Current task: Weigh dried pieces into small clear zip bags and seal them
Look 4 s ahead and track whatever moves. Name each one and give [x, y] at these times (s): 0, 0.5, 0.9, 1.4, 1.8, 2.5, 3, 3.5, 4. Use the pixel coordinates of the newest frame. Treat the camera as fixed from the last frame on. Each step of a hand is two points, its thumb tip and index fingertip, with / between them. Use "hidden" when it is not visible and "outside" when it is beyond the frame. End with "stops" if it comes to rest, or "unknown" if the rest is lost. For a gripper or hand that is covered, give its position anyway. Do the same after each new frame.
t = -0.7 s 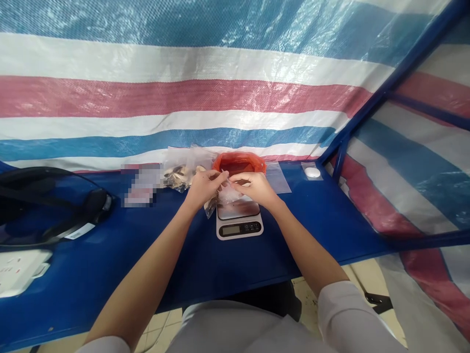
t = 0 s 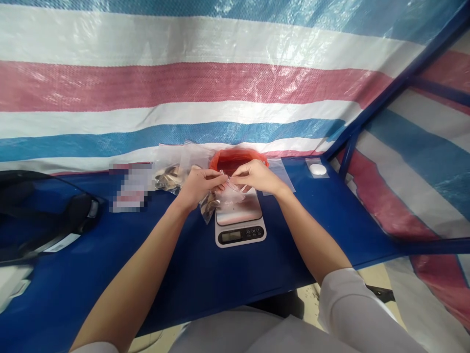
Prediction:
small clear zip bag: [222, 194] [223, 197] [222, 195] [224, 194] [224, 191] [224, 190] [221, 188] [227, 169] [230, 160]
left hand: [232, 178]/[228, 183] [230, 181]/[224, 187] [226, 176]/[220, 186] [219, 180]/[214, 181] [226, 183]/[223, 170] [234, 190]/[230, 170] [231, 190]/[225, 173] [224, 183]/[217, 176] [219, 169]/[221, 160]
right hand: [229, 182]/[231, 186] [234, 178]/[235, 182] [234, 179]/[235, 182] [235, 181]/[235, 182] [237, 179]/[236, 182] [226, 178]/[228, 183] [228, 173]/[225, 175] [244, 160]/[242, 158] [242, 146]/[239, 144]

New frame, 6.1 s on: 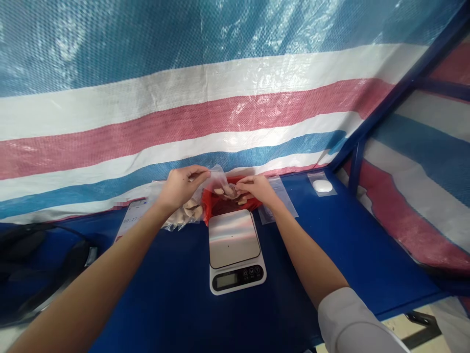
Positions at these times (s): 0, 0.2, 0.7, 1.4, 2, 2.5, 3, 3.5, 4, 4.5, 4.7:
small clear zip bag: [221, 183] [222, 182] [221, 182] [218, 181] [212, 182] [211, 185] [226, 213] [225, 229] [226, 240] [255, 220] [269, 216]
left hand: [211, 173]/[209, 176] [209, 172]/[208, 175] [206, 179]/[207, 179] [202, 173]/[202, 177] [197, 178]/[197, 179] [196, 179]/[197, 184] [208, 210]/[211, 203] [201, 218]/[204, 218] [213, 223]/[217, 219] [249, 213]/[251, 213] [265, 210]/[264, 209]
right hand: [236, 186]/[236, 189] [239, 190]/[239, 191] [241, 187]/[241, 189] [234, 189]/[235, 190] [231, 190]/[232, 190] [240, 187]/[240, 183] [245, 203]/[246, 199] [245, 215]/[248, 207] [243, 222]/[246, 213] [278, 203]/[279, 193] [284, 197]/[282, 190]

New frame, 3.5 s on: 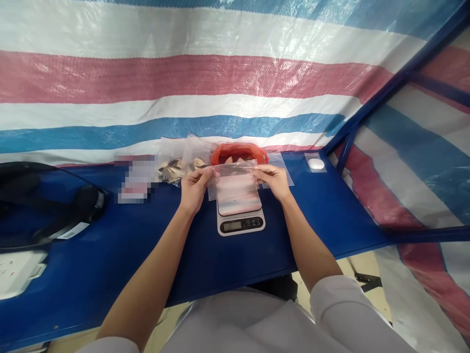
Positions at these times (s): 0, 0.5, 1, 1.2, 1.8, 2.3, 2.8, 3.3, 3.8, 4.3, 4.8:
small clear zip bag: [234, 181] [235, 190] [262, 175] [274, 175] [282, 170] stops
left hand: [213, 170]/[213, 173] [226, 172]/[225, 175] [258, 168]/[257, 171] [271, 168]/[268, 169] [278, 185]/[283, 181] [279, 191]/[277, 186] [278, 190]/[276, 182] [278, 187]/[275, 182] [236, 188]/[236, 183] [208, 201]/[207, 188] [209, 202]/[206, 187]
right hand: [252, 171]/[253, 169] [251, 176]/[251, 172] [282, 164]/[281, 159] [286, 161]/[283, 158] [284, 154]/[285, 152] [277, 153]/[275, 148] [270, 168]/[264, 163] [272, 166]/[265, 161] [267, 191]/[260, 185] [260, 197]/[256, 186] [261, 197]/[255, 185]

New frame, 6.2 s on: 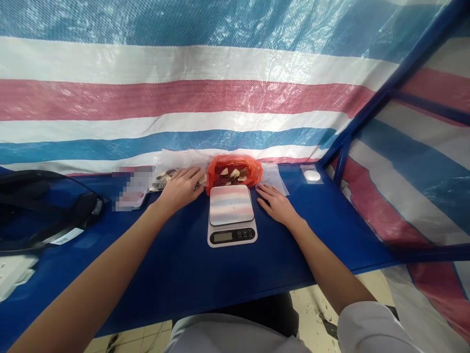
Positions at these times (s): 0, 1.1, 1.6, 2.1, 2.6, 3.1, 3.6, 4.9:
small clear zip bag: [195, 172] [200, 169] [220, 190] [219, 194] [225, 197] [220, 198] [223, 199] [221, 193]
left hand: [203, 184]/[206, 173] [193, 171]/[192, 166] [204, 189]/[204, 189] [204, 191]/[198, 187] [223, 189]/[223, 189] [231, 176]/[228, 187] [232, 179]/[227, 186] [215, 181]/[220, 175]
right hand: [258, 199]/[253, 189] [249, 192]/[241, 184] [239, 184]/[238, 177] [240, 187]/[239, 183] [233, 185]/[233, 181] [227, 185]/[225, 180] [227, 185]/[228, 189] [233, 180]/[234, 184]

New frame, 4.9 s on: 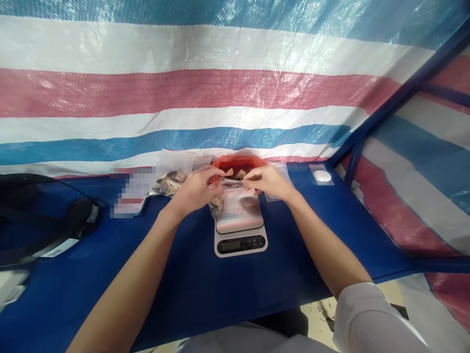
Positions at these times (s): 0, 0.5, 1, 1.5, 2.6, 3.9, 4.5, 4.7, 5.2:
small clear zip bag: [228, 197] [229, 193] [228, 195] [231, 187] [224, 162] [231, 157] [227, 157] [224, 152] [227, 152]
left hand: [222, 185]/[227, 177] [233, 198]/[232, 171] [233, 197]/[233, 172] [230, 197]/[223, 189] [219, 165]/[212, 152] [224, 144]/[218, 150] [219, 147]/[212, 151] [215, 142]/[210, 146] [216, 141]/[210, 146]
right hand: [242, 184]/[242, 187] [240, 178]/[238, 179] [230, 180]/[234, 189] [242, 174]/[240, 174] [243, 157]/[240, 161] [241, 164]/[242, 168] [240, 164]/[240, 168] [239, 162]/[237, 166] [245, 159]/[242, 163]

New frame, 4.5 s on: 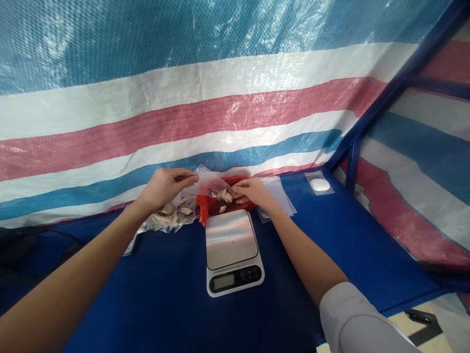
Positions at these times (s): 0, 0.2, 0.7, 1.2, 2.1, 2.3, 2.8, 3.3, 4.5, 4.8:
small clear zip bag: [214, 184] [210, 180] [213, 179] [213, 178] [222, 217] [220, 222] [222, 230] [225, 238] [278, 196] [276, 194]
left hand: [202, 178]/[198, 181] [197, 174]/[194, 176] [198, 173]/[195, 176] [199, 172]/[198, 177] [198, 216]/[203, 214] [198, 219]/[204, 219] [198, 223]/[203, 219] [225, 224]/[226, 226] [281, 221]/[283, 218] [284, 225]/[282, 219]
right hand: [230, 188]/[230, 192] [227, 186]/[227, 191] [234, 183]/[231, 186] [236, 181]/[235, 186] [243, 206]/[244, 200] [242, 210]/[244, 204] [241, 217]/[243, 209] [242, 217]/[242, 207] [279, 182]/[277, 176] [271, 178]/[269, 176]

